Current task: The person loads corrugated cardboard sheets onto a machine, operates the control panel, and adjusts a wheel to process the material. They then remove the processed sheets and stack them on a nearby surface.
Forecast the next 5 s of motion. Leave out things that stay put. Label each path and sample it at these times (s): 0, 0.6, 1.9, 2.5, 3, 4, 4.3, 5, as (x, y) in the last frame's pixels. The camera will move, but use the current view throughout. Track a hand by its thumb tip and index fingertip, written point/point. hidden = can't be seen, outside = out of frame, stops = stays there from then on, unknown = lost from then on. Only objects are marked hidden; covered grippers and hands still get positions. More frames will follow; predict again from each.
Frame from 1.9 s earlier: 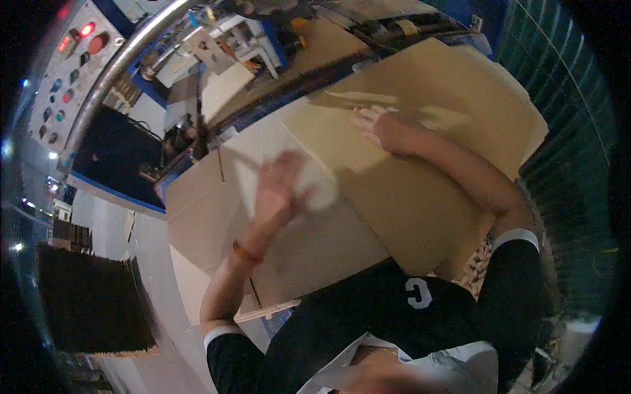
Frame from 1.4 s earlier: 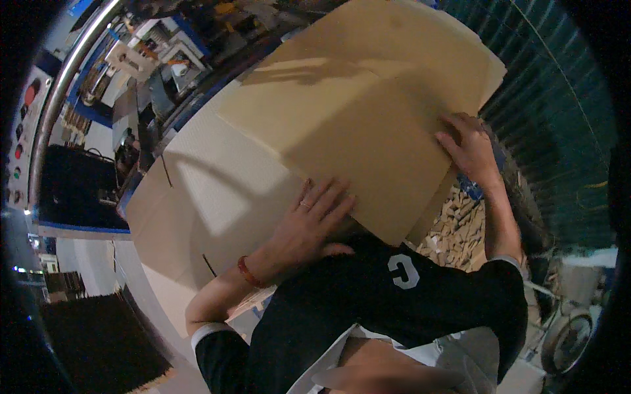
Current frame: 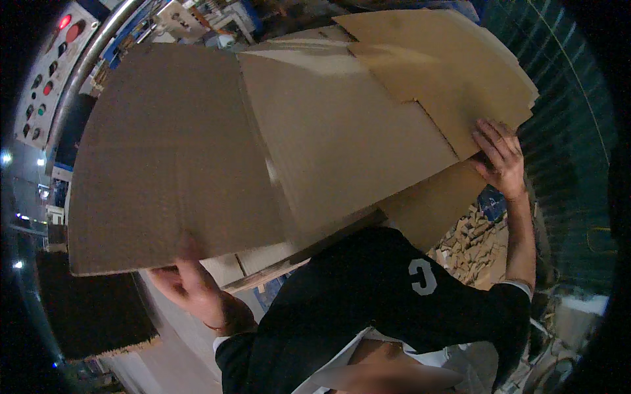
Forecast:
folded brown cardboard box blank: (330, 138) (310, 147) (280, 80) (273, 58) hidden hidden hidden hidden
folded brown cardboard box blank: (432, 207) (432, 207) (432, 207) (432, 207) (407, 117) (364, 93) (362, 94) (336, 138)
left hand: (188, 243)/(164, 228) (175, 253)/(158, 239) (215, 158)/(217, 126) (235, 125)/(217, 100) (384, 221)/(396, 172) (299, 171)/(290, 135) (286, 162)/(291, 137) (224, 240)/(235, 208)
right hand: (479, 161)/(478, 131) (465, 163)/(453, 151) (359, 93)/(340, 75) (340, 97)/(329, 80) (507, 135)/(517, 126) (453, 143)/(462, 124) (453, 148)/(463, 126) (433, 186)/(431, 150)

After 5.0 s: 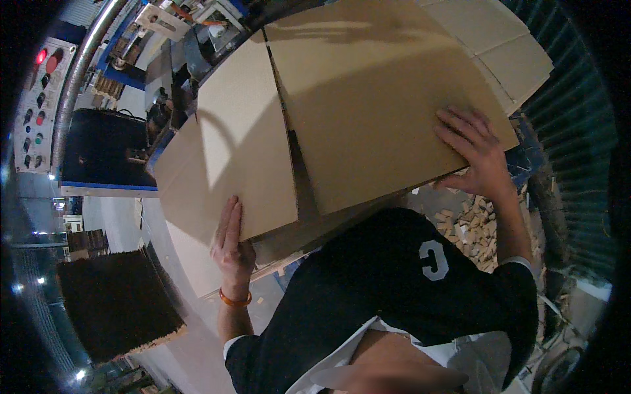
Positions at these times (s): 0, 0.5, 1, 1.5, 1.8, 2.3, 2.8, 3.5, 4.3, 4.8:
folded brown cardboard box blank: (335, 123) (337, 127) (328, 128) (307, 137) (305, 126) (289, 82) (280, 59) outside hidden hidden
slotted corrugated cardboard sheet: (286, 239) (286, 239) (286, 239) (286, 239) (286, 239) (286, 239) (286, 239) (286, 239) (286, 239) (253, 164)
left hand: (232, 235)/(239, 204) (215, 226)/(215, 201) (208, 226)/(201, 204) (172, 237)/(179, 239) (212, 231)/(203, 213) (212, 195)/(212, 164) (209, 157)/(203, 129) (194, 150)/(178, 143) (190, 281)/(194, 285) (173, 309)/(168, 307)
right hand: (448, 167)/(443, 128) (461, 149)/(441, 128) (461, 153)/(438, 133) (455, 154)/(436, 135) (428, 161)/(412, 131) (389, 109)/(371, 74) (361, 74)/(348, 49) (314, 61)/(313, 57) (450, 63)/(449, 44) (519, 72)/(522, 69)

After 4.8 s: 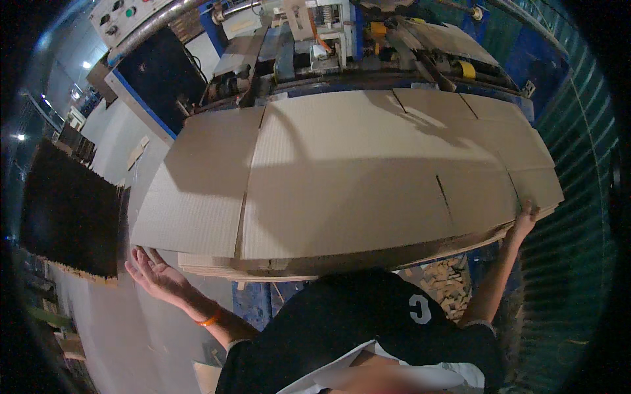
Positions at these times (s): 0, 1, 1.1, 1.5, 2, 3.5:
slotted corrugated cardboard sheet: (345, 172) (373, 185) (370, 181) (369, 143) (351, 100) hidden
slotted corrugated cardboard sheet: (335, 264) (335, 264) (335, 264) (335, 264) (335, 264) (349, 176)
left hand: (142, 256)/(135, 251) (284, 250)/(310, 232) (285, 247)/(307, 229) (277, 202)/(291, 175) (289, 127)/(291, 101) (178, 254)/(164, 262)
right hand: (529, 200)/(532, 199) (467, 248)/(466, 243) (465, 244)/(465, 237) (451, 207)/(451, 177) (435, 133)/(436, 119) (553, 182)/(557, 176)

